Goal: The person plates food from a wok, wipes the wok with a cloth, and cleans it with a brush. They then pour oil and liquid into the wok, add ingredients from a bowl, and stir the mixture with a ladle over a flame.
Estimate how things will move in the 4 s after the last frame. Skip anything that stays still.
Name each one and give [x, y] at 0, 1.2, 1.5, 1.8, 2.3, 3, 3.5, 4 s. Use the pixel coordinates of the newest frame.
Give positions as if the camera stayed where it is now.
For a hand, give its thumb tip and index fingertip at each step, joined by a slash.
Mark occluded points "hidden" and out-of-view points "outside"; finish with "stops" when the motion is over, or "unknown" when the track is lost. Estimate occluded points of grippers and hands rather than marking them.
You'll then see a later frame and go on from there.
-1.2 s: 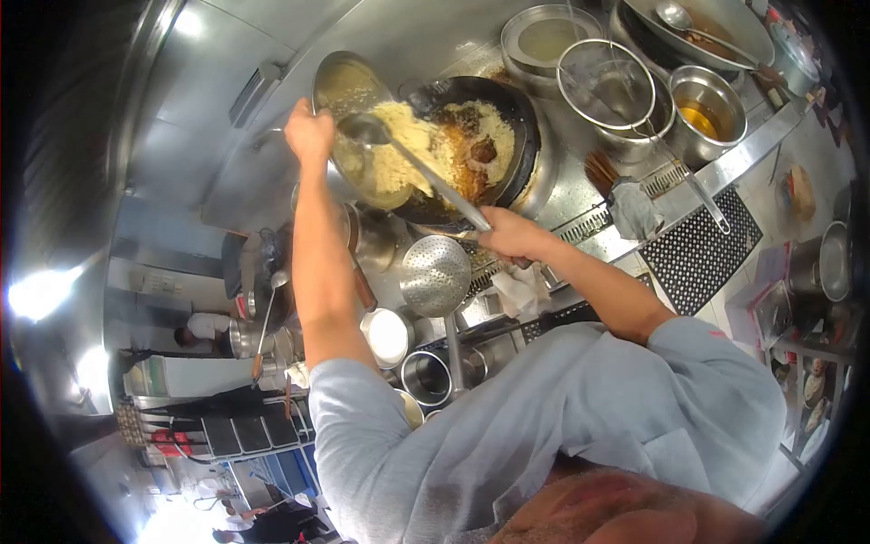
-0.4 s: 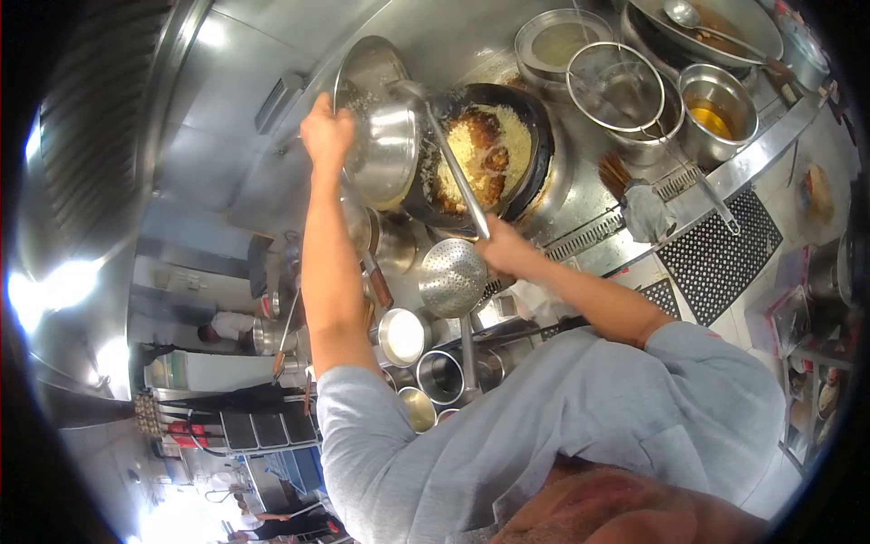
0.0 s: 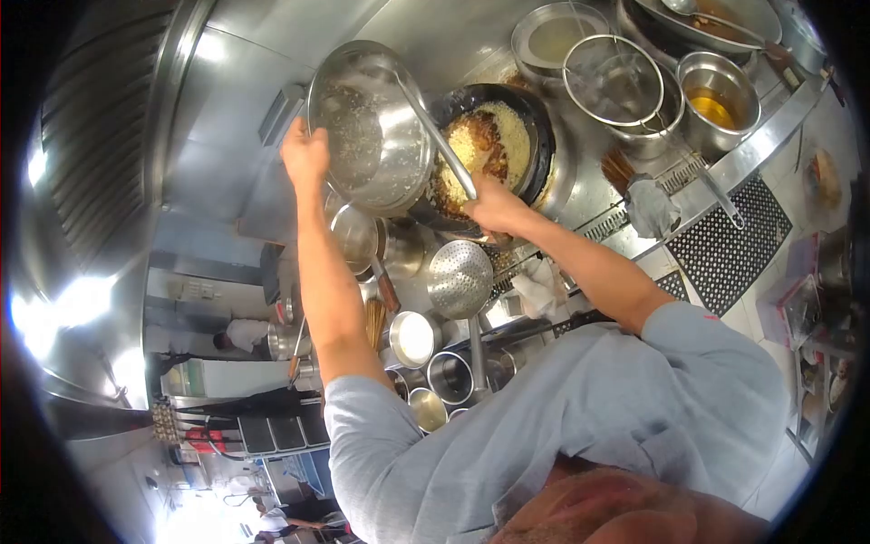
large stainless steel mixing bowl: [368, 128] [317, 147] [300, 170] [300, 171] [320, 157] [327, 149] [335, 132] [333, 130]
long metal ladle with wooden grip: [431, 128] [484, 172] [507, 158] [507, 173] [515, 206] stops
left hand: [318, 127]/[312, 129] [270, 147]/[265, 147] [247, 174]/[245, 179] [252, 169]/[250, 175] [266, 172]/[264, 183] [274, 166]/[269, 169] [278, 152]/[273, 156] [277, 151]/[270, 156]
right hand: [473, 213]/[474, 200] [543, 194]/[540, 190] [573, 179]/[567, 165] [581, 205]/[574, 188] [627, 287]/[632, 272] [628, 288]/[624, 277] stops

